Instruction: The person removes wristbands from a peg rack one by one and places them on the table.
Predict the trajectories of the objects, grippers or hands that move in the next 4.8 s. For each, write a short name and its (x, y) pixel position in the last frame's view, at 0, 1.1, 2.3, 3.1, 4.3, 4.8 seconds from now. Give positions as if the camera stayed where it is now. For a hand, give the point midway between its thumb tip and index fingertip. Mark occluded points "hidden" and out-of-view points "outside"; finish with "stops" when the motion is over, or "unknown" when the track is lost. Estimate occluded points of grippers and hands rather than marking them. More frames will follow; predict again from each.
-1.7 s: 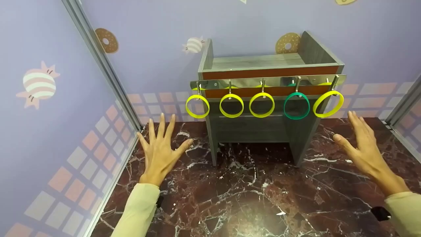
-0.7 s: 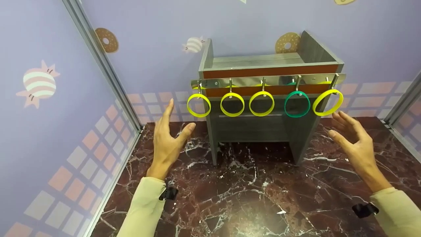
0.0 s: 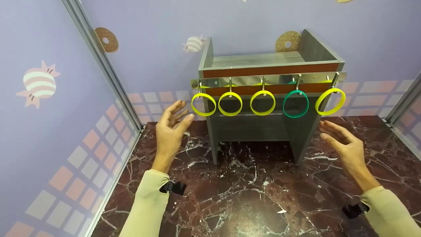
yellow wristband: (203, 105) (204, 105) (201, 101) (188, 119) (197, 154) (201, 160)
left hand: (185, 106) (192, 107) (187, 102) (175, 121) (188, 152) (191, 157)
right hand: (321, 127) (311, 131) stops

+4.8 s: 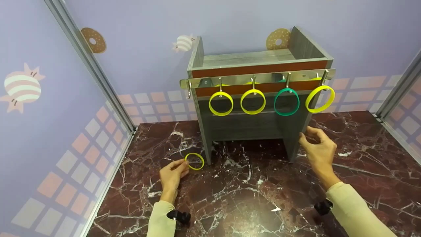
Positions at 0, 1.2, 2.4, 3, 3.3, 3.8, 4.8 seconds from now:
left hand: (184, 158) (184, 164) (198, 121) (207, 107) (210, 104) (208, 100) (205, 95)

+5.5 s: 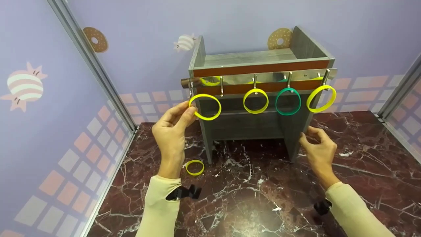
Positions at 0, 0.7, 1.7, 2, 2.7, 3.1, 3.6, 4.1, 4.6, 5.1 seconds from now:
yellow wristband: (205, 107) (185, 128) (172, 153) (174, 158) (177, 165) (178, 167) stops
left hand: (189, 103) (172, 126) (161, 151) (163, 156) (167, 162) (167, 164) (167, 160) (181, 142) (193, 132) (202, 128)

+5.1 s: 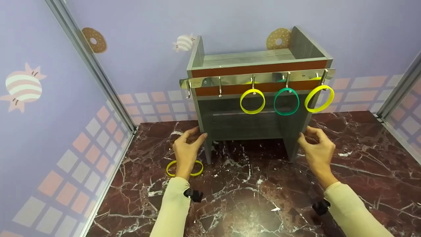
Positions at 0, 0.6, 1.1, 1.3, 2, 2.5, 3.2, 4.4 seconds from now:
yellow wristband: (319, 99) (319, 99) (319, 99) (319, 99) (319, 99) (320, 98) (324, 95) (345, 99)
right hand: (300, 129) (299, 128) (300, 129) (300, 128) (319, 111) (324, 102) (335, 94) (355, 99)

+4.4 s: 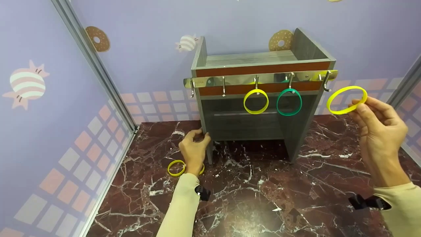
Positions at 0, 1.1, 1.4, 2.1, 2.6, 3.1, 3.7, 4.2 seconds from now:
yellow wristband: (347, 100) (327, 130) (323, 139) (312, 157) (307, 164) (307, 166) stops
right hand: (358, 100) (337, 128) (331, 136) (319, 153) (312, 160) (312, 163) (317, 154) (318, 134)

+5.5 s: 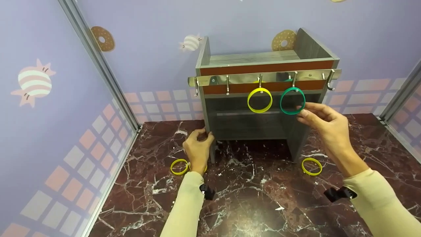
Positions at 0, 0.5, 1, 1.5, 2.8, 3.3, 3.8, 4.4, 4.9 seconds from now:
green wristband: (293, 101) (292, 101) (294, 96) (305, 95) (319, 127) (328, 140) (336, 150) (338, 158) (333, 165)
right hand: (301, 107) (299, 104) (305, 96) (316, 95) (330, 128) (337, 140) (343, 150) (345, 157) (340, 163)

